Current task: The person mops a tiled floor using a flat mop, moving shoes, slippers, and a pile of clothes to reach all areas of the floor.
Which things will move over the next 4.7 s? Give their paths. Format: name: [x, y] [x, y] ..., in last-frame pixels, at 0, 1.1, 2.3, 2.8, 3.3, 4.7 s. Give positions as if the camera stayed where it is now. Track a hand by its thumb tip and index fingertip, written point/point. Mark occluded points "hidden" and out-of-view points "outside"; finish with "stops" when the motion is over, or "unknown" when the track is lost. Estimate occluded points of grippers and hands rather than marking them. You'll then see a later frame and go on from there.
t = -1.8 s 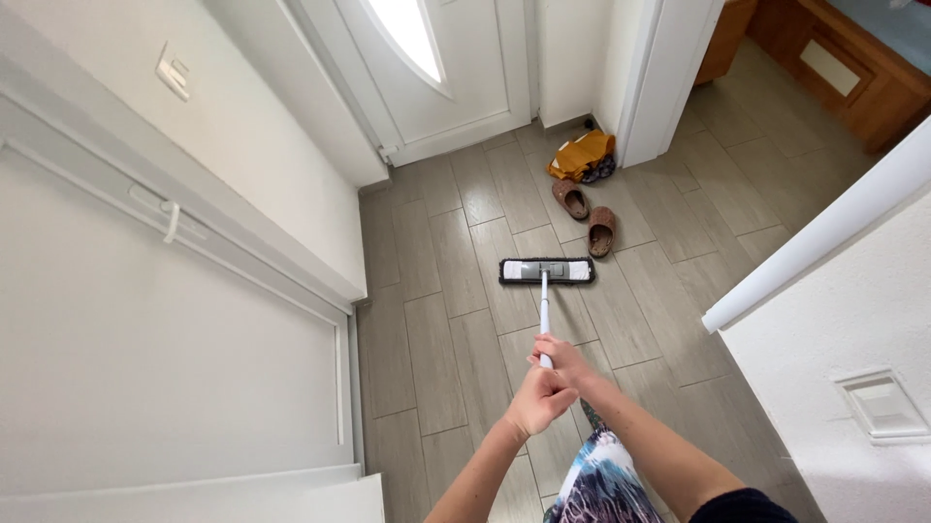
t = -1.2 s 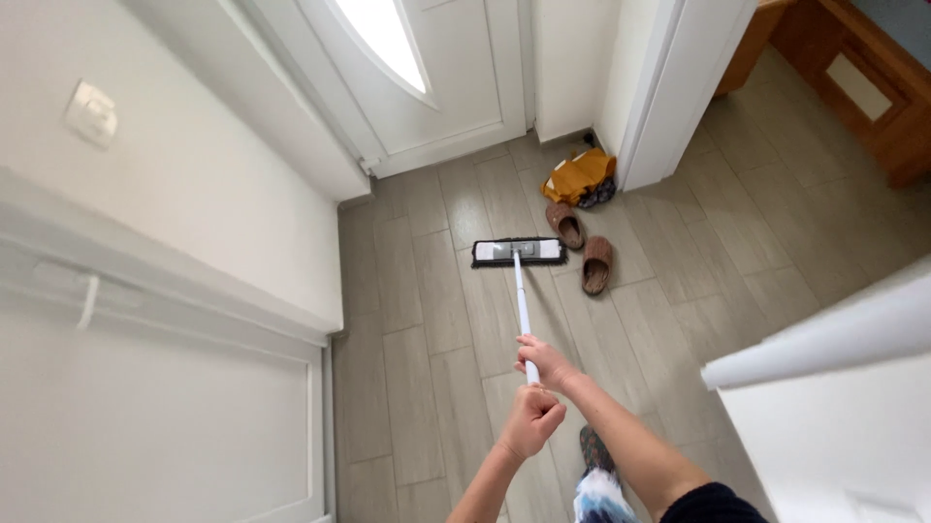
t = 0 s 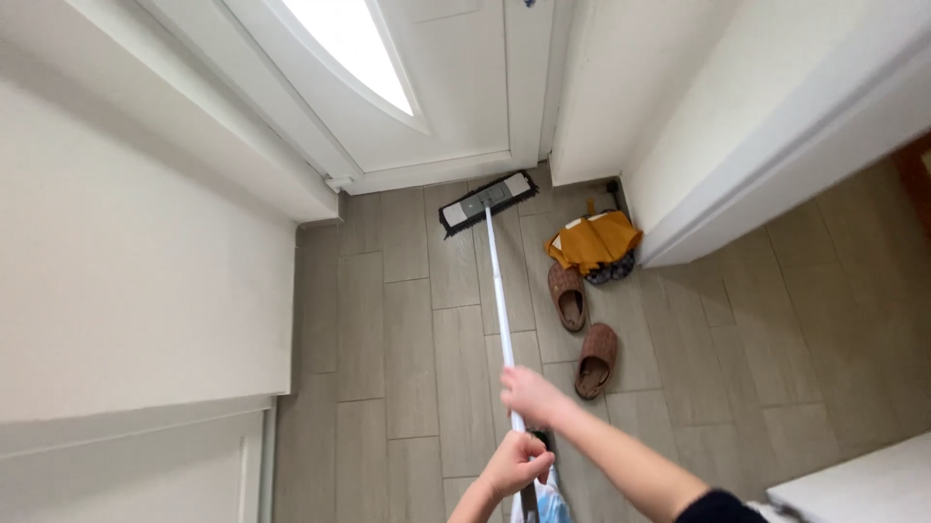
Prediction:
brown patterned slipper: [567, 296] [567, 296] [563, 305] [559, 326] [557, 301] [616, 242]
brown patterned slipper: [595, 360] [595, 360] [606, 320] [590, 326] [587, 312] [583, 243]
mustard yellow cloth bag: [594, 241] [594, 241] [594, 241] [594, 241] [591, 235] [563, 224]
left hand: [549, 459]/[545, 482] [569, 310]/[569, 312] [569, 314]/[563, 310] [570, 333]/[555, 342] [561, 303]/[564, 307] [601, 278]/[611, 253]
right hand: [513, 407]/[516, 399] [563, 368]/[563, 368] [605, 319]/[603, 325] [592, 312]/[598, 311] [567, 259]/[590, 234] [636, 253]/[624, 277]

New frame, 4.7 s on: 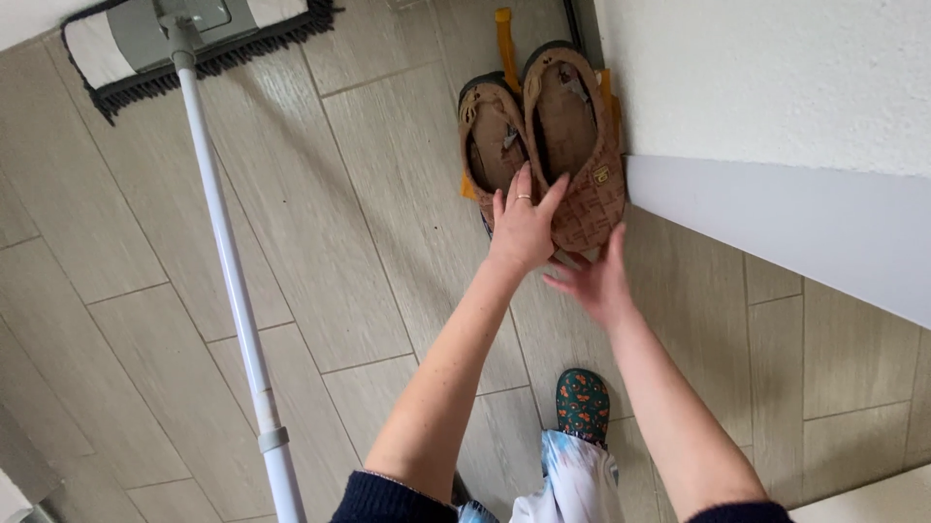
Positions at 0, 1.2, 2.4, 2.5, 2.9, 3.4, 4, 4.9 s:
flat mop with white handle: [185, 58] [185, 58] outside hidden hidden hidden hidden hidden
brown patterned slipper: [573, 148] [551, 95] stops
brown patterned slipper: [495, 150] [476, 128] stops
left hand: [538, 238]/[561, 177] [422, 245]/[424, 198] unknown
right hand: [626, 210]/[592, 234] [525, 243]/[521, 244] outside outside unknown

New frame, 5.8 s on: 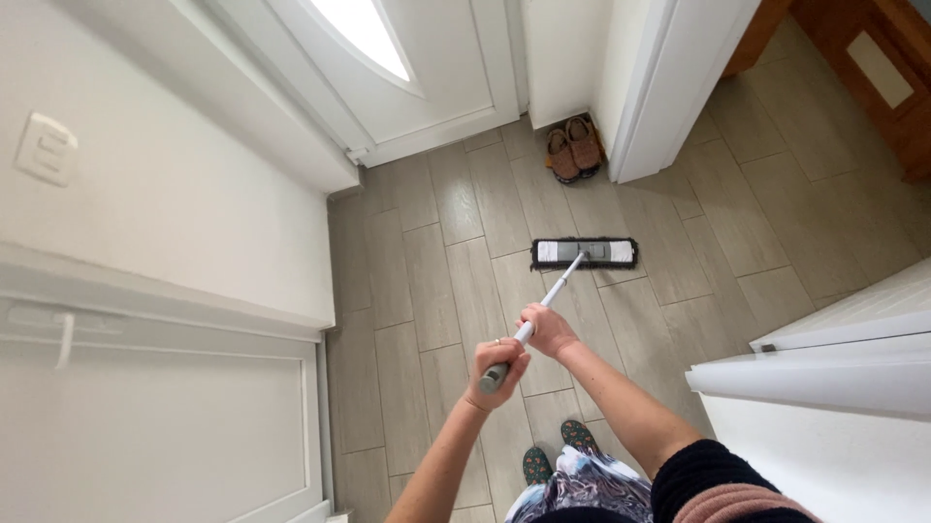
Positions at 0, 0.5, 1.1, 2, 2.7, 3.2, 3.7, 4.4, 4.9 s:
flat mop with white handle: [582, 256] [607, 190] [596, 231] [556, 448] [615, 340] [632, 308] [603, 385] outside outside
left hand: [529, 348]/[510, 374] [593, 302]/[582, 321] [598, 397]/[583, 413] outside outside [622, 510]/outside outside outside outside
right hand: [520, 323]/[526, 327] [566, 278]/[574, 283] [565, 346]/[573, 343] [499, 491]/[502, 491] [561, 424]/[566, 429] [587, 413]/[593, 413] [549, 481]/[558, 482] outside outside

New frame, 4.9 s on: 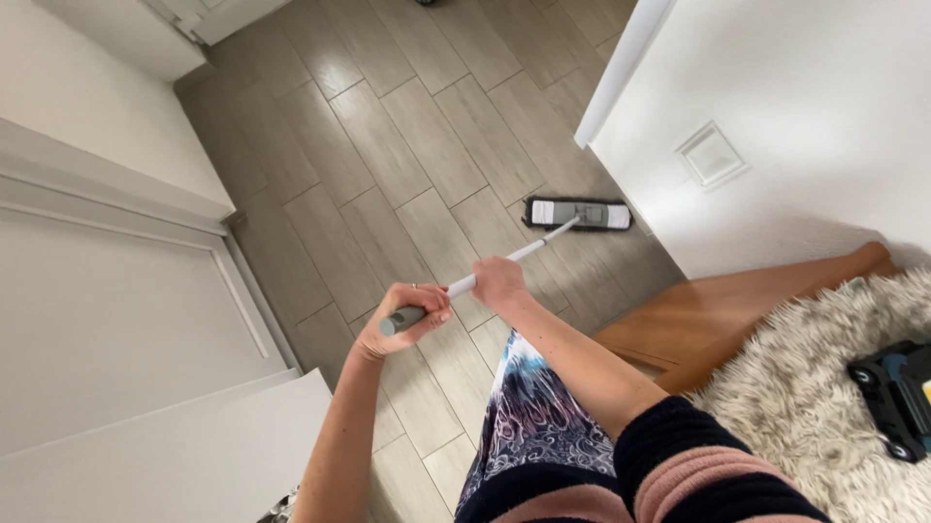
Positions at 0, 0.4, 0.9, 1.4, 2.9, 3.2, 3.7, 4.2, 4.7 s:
flat mop with white handle: [577, 216] [592, 236] [622, 263] [623, 248] [510, 136] [551, 210] [558, 289] [502, 238] [435, 123]
left hand: [452, 314]/[435, 329] [469, 312]/[447, 322] [525, 306]/[498, 308] [540, 302]/[511, 295] [495, 262]/[479, 277] [481, 334]/[452, 345] [470, 382]/[438, 382] [450, 358]/[432, 351] [442, 279]/[431, 284]
right hand: [479, 282]/[483, 285] [497, 283]/[500, 286] [539, 285]/[543, 280] [555, 274]/[560, 280] [484, 225]/[490, 232] [499, 285]/[501, 288] [490, 301]/[498, 311] [468, 266]/[472, 273] [428, 205]/[430, 211]

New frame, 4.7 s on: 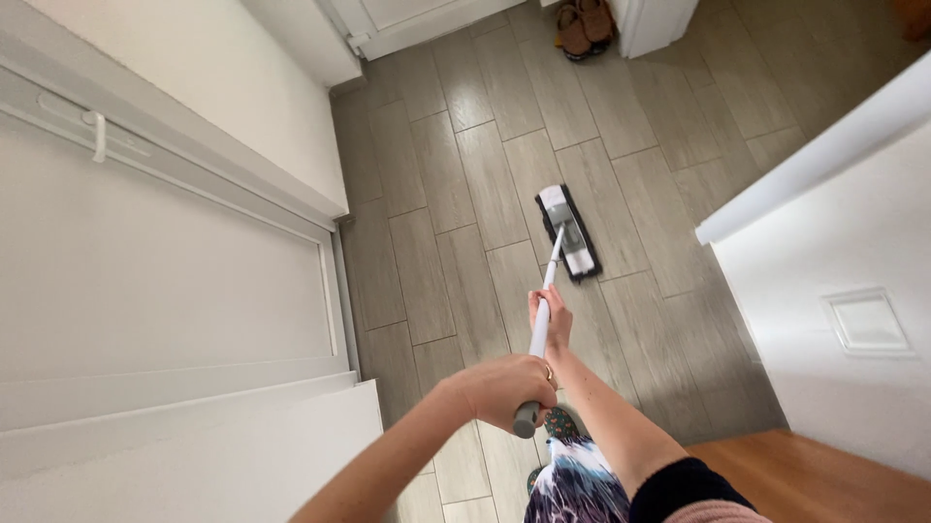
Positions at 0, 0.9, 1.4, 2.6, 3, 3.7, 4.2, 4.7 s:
flat mop with white handle: [566, 232] [490, 311] [439, 509] [413, 494] outside outside outside outside
left hand: [534, 414]/[521, 417] [509, 507]/outside outside outside outside outside outside outside
right hand: [531, 294]/[530, 297] [488, 385]/[495, 379] outside outside outside outside outside outside

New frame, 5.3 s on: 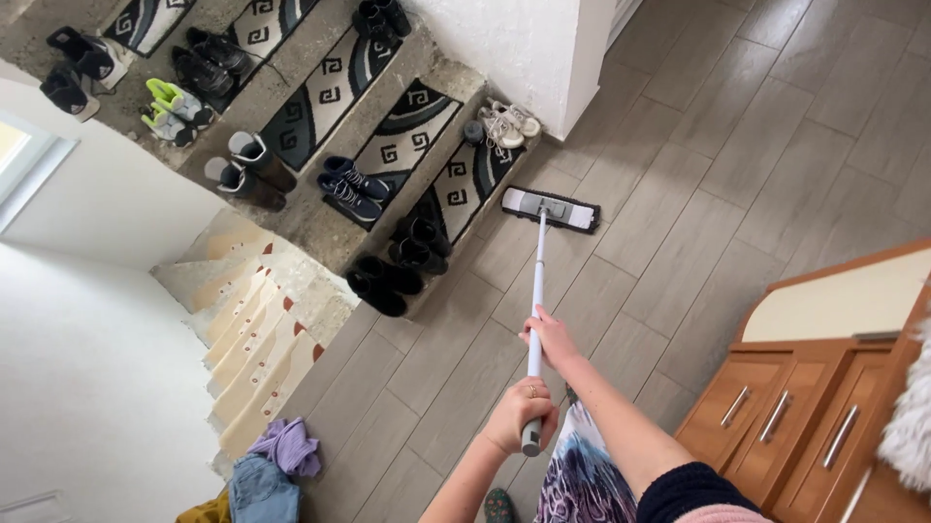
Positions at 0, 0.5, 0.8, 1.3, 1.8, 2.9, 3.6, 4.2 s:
flat mop with white handle: [548, 212] [485, 346] [492, 396] [550, 316] [608, 250] [599, 447] [683, 238] [750, 104]
left hand: [550, 406]/[538, 423] outside outside outside [622, 472]/[609, 478] outside [643, 438]/[625, 452] [726, 251]/[714, 265]
right hand: [520, 335]/[527, 336] [465, 448]/[474, 449] [464, 492]/[471, 494] [524, 426]/[531, 432] [593, 369]/[595, 375] outside [632, 377]/[632, 375] [701, 244]/[695, 231]

